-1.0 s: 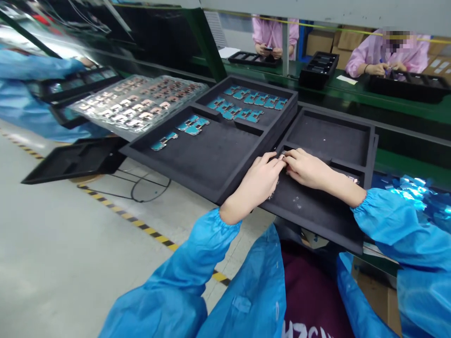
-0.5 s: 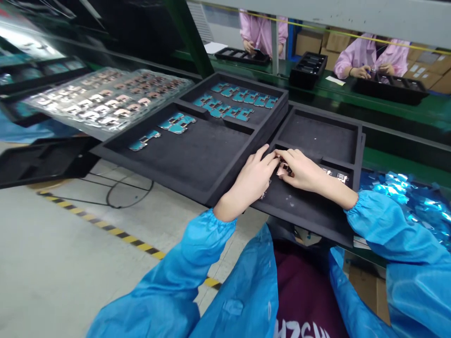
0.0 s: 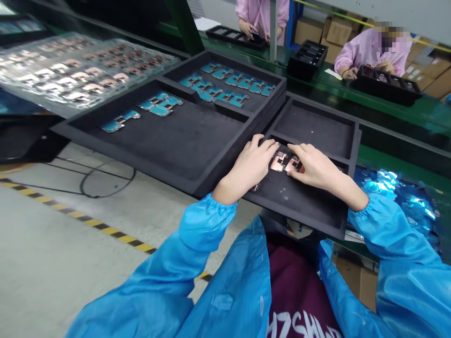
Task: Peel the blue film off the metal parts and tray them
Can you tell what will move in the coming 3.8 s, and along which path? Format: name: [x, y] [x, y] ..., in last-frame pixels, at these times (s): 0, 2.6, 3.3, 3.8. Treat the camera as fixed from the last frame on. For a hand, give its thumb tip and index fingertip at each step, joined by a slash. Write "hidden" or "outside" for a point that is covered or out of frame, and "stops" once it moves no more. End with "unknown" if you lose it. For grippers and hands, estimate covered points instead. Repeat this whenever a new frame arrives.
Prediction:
copper-faced metal plate: [121, 120] [140, 122] [256, 171] [336, 178]
left hand: [268, 155]/[280, 146] [143, 129]/[131, 127] [254, 163]/[238, 161] [328, 182]/[322, 180]
right hand: [292, 170]/[286, 148] [332, 192]/[326, 175] [312, 193]/[311, 171] [338, 175]/[330, 186]

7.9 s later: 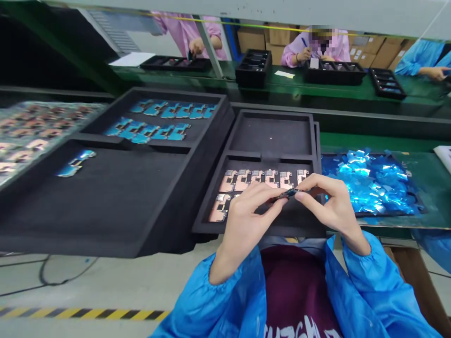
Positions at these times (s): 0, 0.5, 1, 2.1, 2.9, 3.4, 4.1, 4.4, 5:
copper-faced metal plate: [291, 192] [289, 192] [251, 176] [257, 211] stops
copper-faced metal plate: [76, 163] [76, 163] [76, 163] [76, 163] [86, 154] [230, 193] [289, 194] [292, 194] [269, 180]
left hand: [283, 199]/[289, 197] [290, 193]/[287, 184] [255, 182]/[247, 167] [259, 216]/[262, 214] [106, 156]/[89, 165] [236, 195]/[231, 194] [282, 195]/[284, 202] [291, 197]/[291, 198] [269, 180]/[264, 173]
right hand: [297, 191]/[298, 198] [301, 186]/[291, 188] [334, 201]/[334, 200] unknown

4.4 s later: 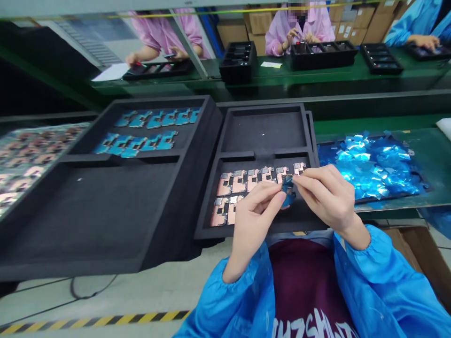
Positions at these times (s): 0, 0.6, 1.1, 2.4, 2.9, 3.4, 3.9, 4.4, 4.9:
copper-faced metal plate: [288, 190] [263, 177] [272, 200] [270, 207] stops
copper-faced metal plate: [166, 140] [166, 140] [166, 140] hidden [160, 135] [121, 210] [293, 192] [287, 191] [287, 188]
blue protective film: hidden [279, 212] [357, 164] hidden hidden hidden hidden hidden hidden
left hand: [287, 193]/[287, 193] [261, 178]/[257, 171] [272, 203]/[274, 188] [173, 143]/[175, 124] [182, 142]/[173, 127] [126, 196]/[129, 195] [296, 191]/[292, 191] [287, 190]/[285, 190] [288, 190]/[283, 183]
right hand: [299, 184]/[289, 183] [307, 214]/[301, 222] [354, 165]/[354, 164] unknown

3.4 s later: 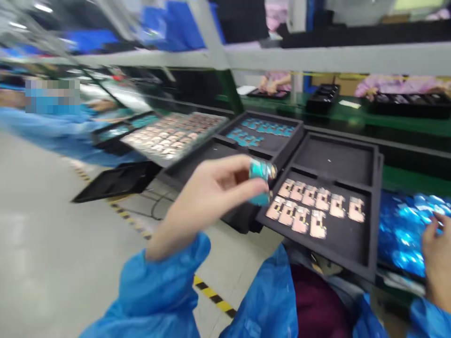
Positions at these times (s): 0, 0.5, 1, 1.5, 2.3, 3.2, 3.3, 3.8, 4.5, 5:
copper-faced metal plate: [261, 181] [359, 223] [353, 220] [353, 217] [342, 205] [336, 235] stops
copper-faced metal plate: [256, 142] [256, 142] [256, 142] [256, 142] [256, 142] [256, 142] [256, 142] [253, 135] [346, 218] [348, 221]
left hand: [274, 176]/[268, 175] [356, 224]/[349, 221] [349, 218]/[342, 217] [351, 219]/[342, 210] [344, 205]/[333, 194] [261, 162]/[265, 162] [253, 146]/[254, 146] [265, 136]/[252, 130] [355, 219]/[348, 204] [353, 219]/[348, 219]
right hand: [430, 214]/[425, 213] [360, 221]/[359, 218] [356, 214]/[350, 217] [358, 220]/[350, 217] [381, 253]/[374, 255] [418, 226]/[420, 234] [418, 223]/[419, 232] [417, 228]/[429, 219] [388, 216]/[383, 206] [367, 216]/[359, 219]

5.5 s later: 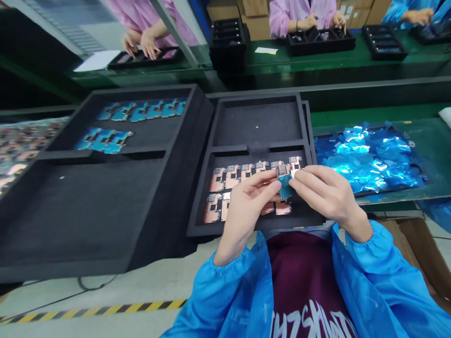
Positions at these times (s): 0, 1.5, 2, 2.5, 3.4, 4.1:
copper-faced metal plate: [285, 182] [300, 201] stops
copper-faced metal plate: [117, 142] [117, 142] [105, 136] [122, 218] [280, 187] [266, 174]
left hand: [283, 180]/[278, 173] [90, 154]/[102, 146] [133, 143]/[124, 130] [183, 214]/[157, 187] [278, 187]/[279, 189] [260, 170]/[260, 165]

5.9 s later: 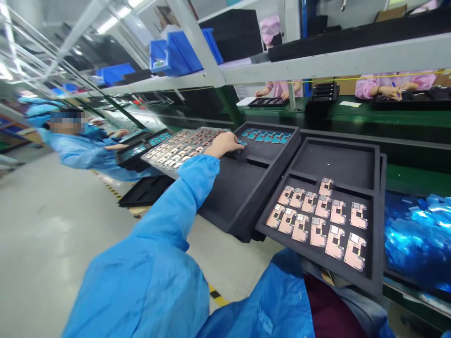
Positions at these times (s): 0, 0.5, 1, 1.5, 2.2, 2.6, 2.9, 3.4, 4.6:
copper-faced metal plate: hidden hidden hidden [360, 231] [353, 227] [323, 198] [299, 177] [314, 147] [308, 141]
blue protective film: hidden hidden hidden hidden [352, 232] [431, 254] [429, 231] hidden hidden

